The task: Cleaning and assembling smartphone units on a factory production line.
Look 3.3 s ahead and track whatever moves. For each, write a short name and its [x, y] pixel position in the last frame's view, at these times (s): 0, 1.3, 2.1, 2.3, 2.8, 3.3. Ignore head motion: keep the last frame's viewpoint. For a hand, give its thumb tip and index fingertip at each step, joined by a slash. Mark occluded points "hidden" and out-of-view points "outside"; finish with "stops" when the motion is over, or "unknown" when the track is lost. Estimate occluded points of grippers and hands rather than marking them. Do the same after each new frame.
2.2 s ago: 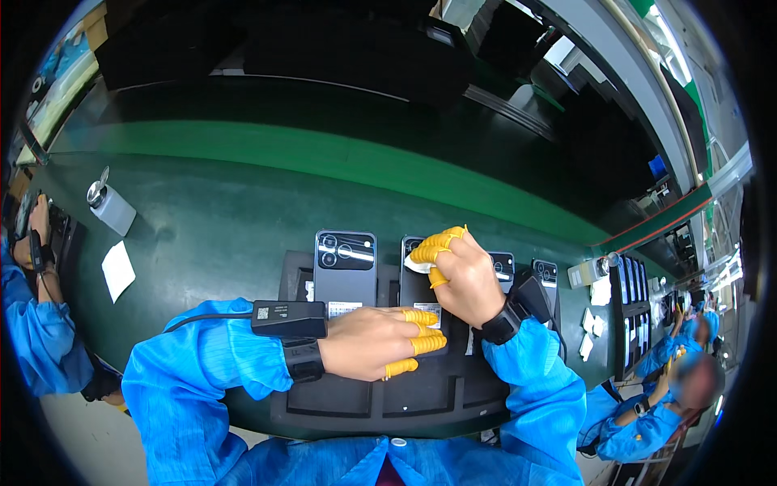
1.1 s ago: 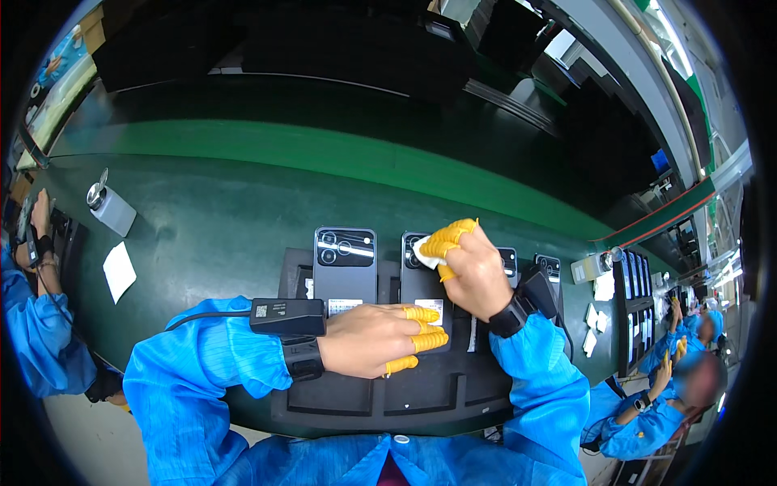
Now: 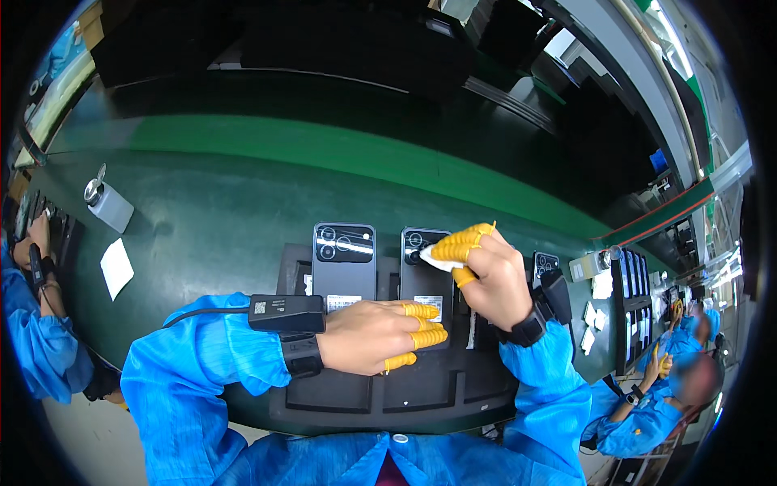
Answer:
white cleaning cloth: [437, 259] [418, 284] [404, 261] [406, 291] [403, 270] [450, 251]
right hand: [459, 267]/[445, 255] [439, 286]/[424, 277] [432, 273]/[419, 266] [432, 290]/[420, 287] [430, 283]/[425, 280] [471, 260]/[458, 247]

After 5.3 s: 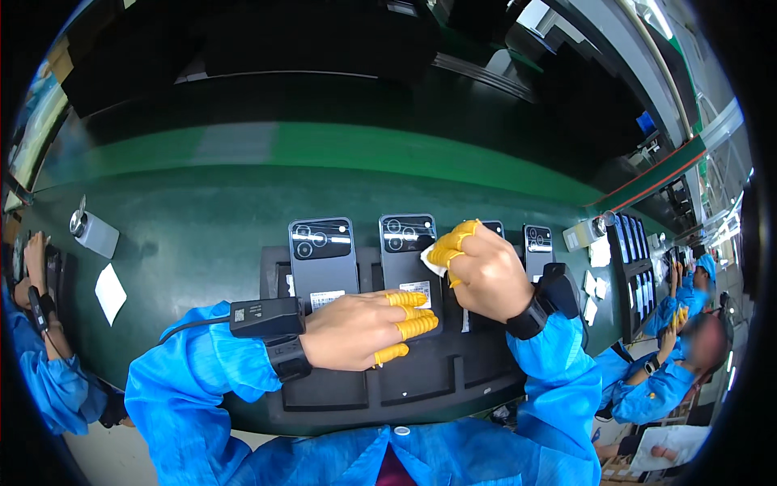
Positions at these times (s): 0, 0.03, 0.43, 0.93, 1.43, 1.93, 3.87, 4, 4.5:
white cleaning cloth: [433, 259] [434, 256] [453, 244] [427, 240] [444, 249] [435, 229] [415, 219] [390, 205] [374, 197]
left hand: [401, 351]/[433, 320] [402, 351]/[435, 321] [401, 352]/[433, 319] [404, 352]/[434, 321] [406, 351]/[438, 320] [404, 352]/[433, 317] [352, 348]/[376, 316] [357, 347]/[381, 317] [362, 344]/[383, 315]
right hand: [454, 269]/[440, 261] [456, 270]/[442, 263] [469, 261]/[460, 253] [448, 258]/[438, 251] [459, 263]/[454, 259] [454, 250]/[447, 239] [432, 221]/[415, 206] [394, 212]/[383, 191] [381, 209]/[367, 184]

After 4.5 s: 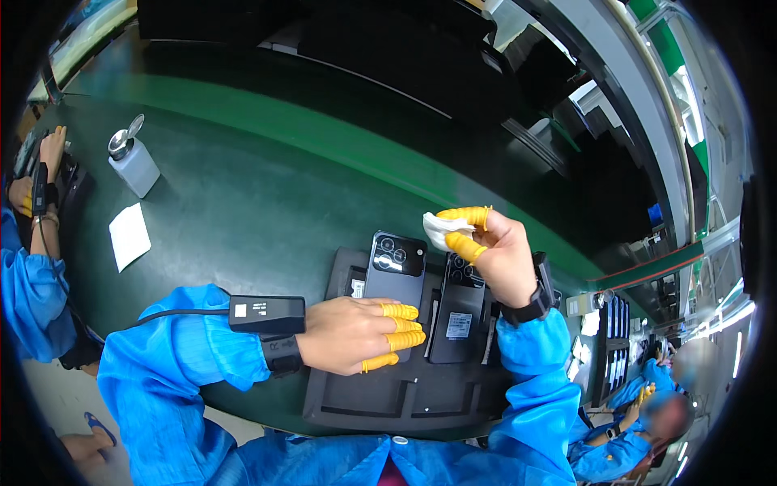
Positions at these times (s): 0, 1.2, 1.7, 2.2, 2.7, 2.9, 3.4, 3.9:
white cleaning cloth: [444, 230] [414, 288] [475, 240] [434, 265] [416, 285] [407, 283] [429, 298] [409, 311]
left hand: [392, 357]/[418, 335] [398, 272]/[410, 270] [403, 299]/[415, 288] [400, 302]/[416, 295] [398, 288]/[410, 284] [398, 290]/[411, 281] [395, 311]/[405, 310] [403, 303]/[410, 285]
right hand: [447, 242]/[442, 217] [463, 281]/[460, 232] [475, 249]/[480, 229] [432, 273]/[440, 251] [413, 309]/[419, 283] [421, 301]/[421, 287] [465, 254]/[450, 251] [440, 264]/[427, 253]

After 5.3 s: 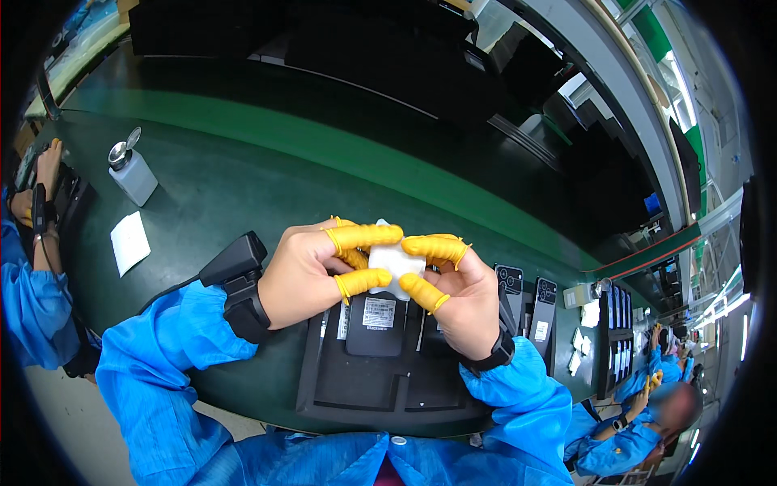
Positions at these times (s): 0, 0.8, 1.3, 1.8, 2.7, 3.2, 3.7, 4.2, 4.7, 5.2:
white cleaning cloth: [395, 264] [399, 267] [418, 305] [401, 293] [441, 229] [385, 248] [368, 245] [361, 256] [389, 248] [384, 258]
left hand: [377, 282]/[392, 233] [376, 281]/[375, 261] [383, 287]/[402, 251] [381, 293]/[386, 275] [379, 316]/[401, 297] [384, 370]/[409, 339] [367, 362]/[410, 338] [370, 359]/[407, 336] [380, 361]/[413, 339] [387, 365]/[415, 338]
right hand: [403, 283]/[409, 238] [408, 278]/[410, 254] [426, 281]/[404, 252] [423, 289]/[389, 254] [434, 237]/[437, 221] [403, 273]/[392, 261] [391, 277]/[373, 258] [387, 294]/[371, 275] [414, 257]/[396, 245] [403, 269]/[384, 255]

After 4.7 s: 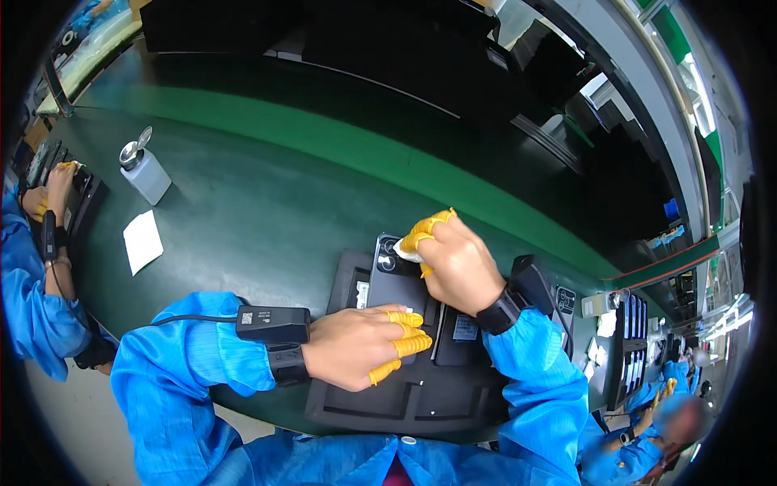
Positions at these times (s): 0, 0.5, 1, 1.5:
white cleaning cloth: [407, 252] [401, 261] [383, 266] [408, 278]
right hand: [431, 261]/[414, 248] [420, 273]/[402, 259] [401, 284]/[390, 268] [433, 290]/[411, 276]

